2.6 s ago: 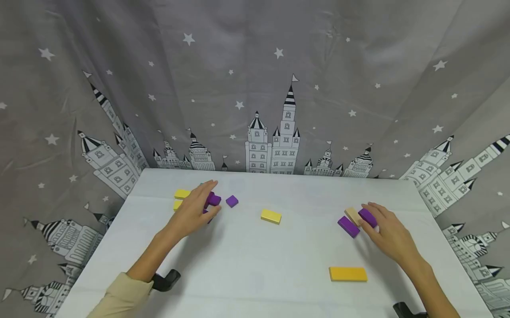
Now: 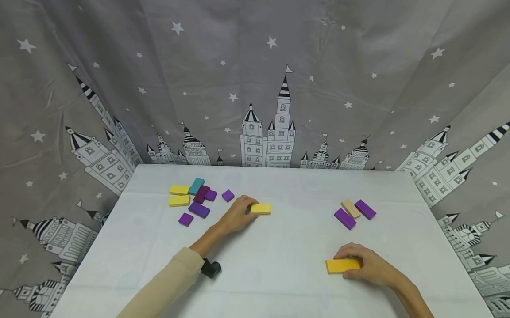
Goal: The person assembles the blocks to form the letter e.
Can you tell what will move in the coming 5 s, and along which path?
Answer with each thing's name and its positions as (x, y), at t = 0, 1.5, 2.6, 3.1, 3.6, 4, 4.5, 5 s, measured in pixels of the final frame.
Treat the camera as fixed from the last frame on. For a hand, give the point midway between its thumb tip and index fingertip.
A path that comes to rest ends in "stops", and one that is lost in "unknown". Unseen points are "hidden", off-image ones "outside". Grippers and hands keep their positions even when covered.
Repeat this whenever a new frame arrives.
long orange-yellow block: (343, 265) (324, 231) (291, 208) (286, 206) stops
right hand: (328, 265) (310, 231) (278, 207) (273, 205) stops

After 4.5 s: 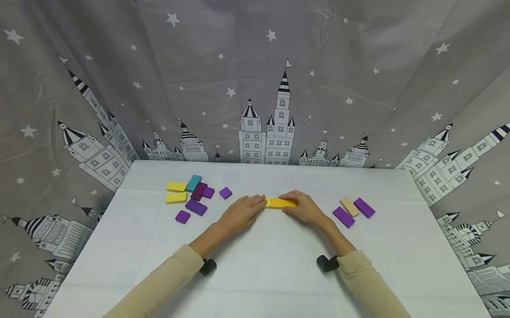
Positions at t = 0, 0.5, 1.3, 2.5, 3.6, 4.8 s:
purple rectangular block: (343, 216) (343, 216) (343, 216) (344, 216) (322, 202) (297, 190)
right hand: (272, 203) (272, 202) (318, 210) (340, 222) (317, 205) (292, 193)

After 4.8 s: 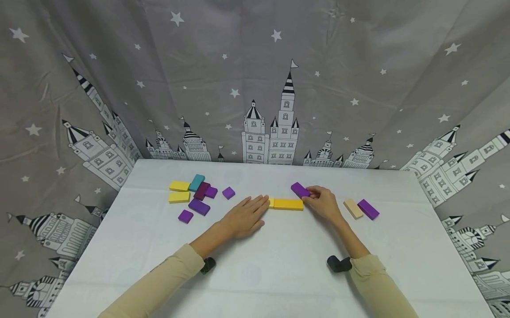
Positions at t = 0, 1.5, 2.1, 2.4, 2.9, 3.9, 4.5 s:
right hand: (295, 194) (294, 194) (296, 194) (309, 194) (346, 200) (363, 212) (364, 213)

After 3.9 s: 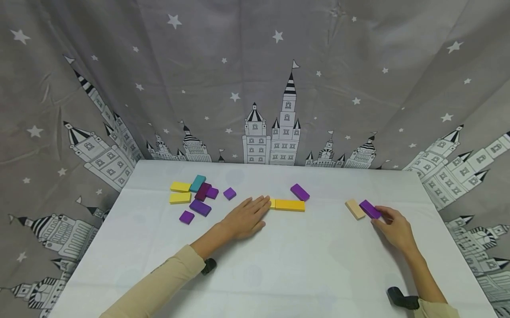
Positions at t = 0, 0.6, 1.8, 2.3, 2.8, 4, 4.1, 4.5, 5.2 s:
purple rectangular block: (370, 209) (370, 211) (336, 189) (316, 183) (297, 180) (284, 181) stops
right hand: (365, 214) (365, 215) (333, 192) (313, 185) (294, 182) (279, 181) stops

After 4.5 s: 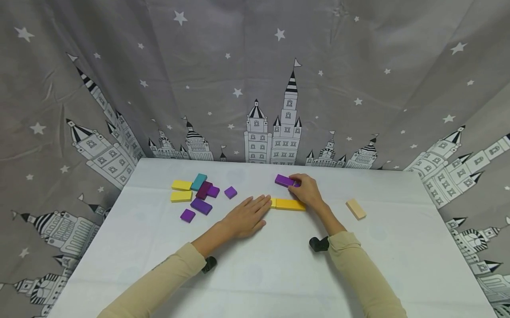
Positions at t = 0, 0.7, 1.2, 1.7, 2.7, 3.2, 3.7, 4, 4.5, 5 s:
right hand: (279, 182) (279, 183) (280, 183) (280, 183) (296, 181) (321, 189) (345, 202) (350, 210) stops

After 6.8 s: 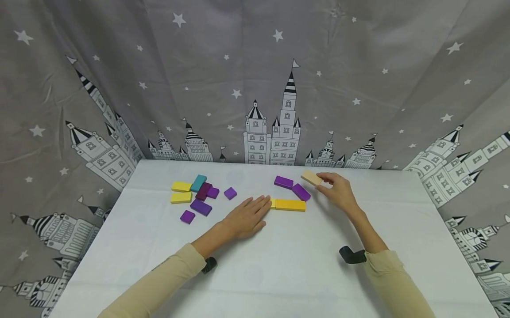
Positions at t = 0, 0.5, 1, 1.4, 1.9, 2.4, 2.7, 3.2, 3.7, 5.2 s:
natural wood block: (312, 178) (289, 174) (274, 174) (270, 174) (267, 175) (265, 176) stops
right hand: (308, 181) (284, 175) (269, 175) (265, 175) (262, 176) (260, 177) (260, 177) (260, 178) (261, 179) (264, 176)

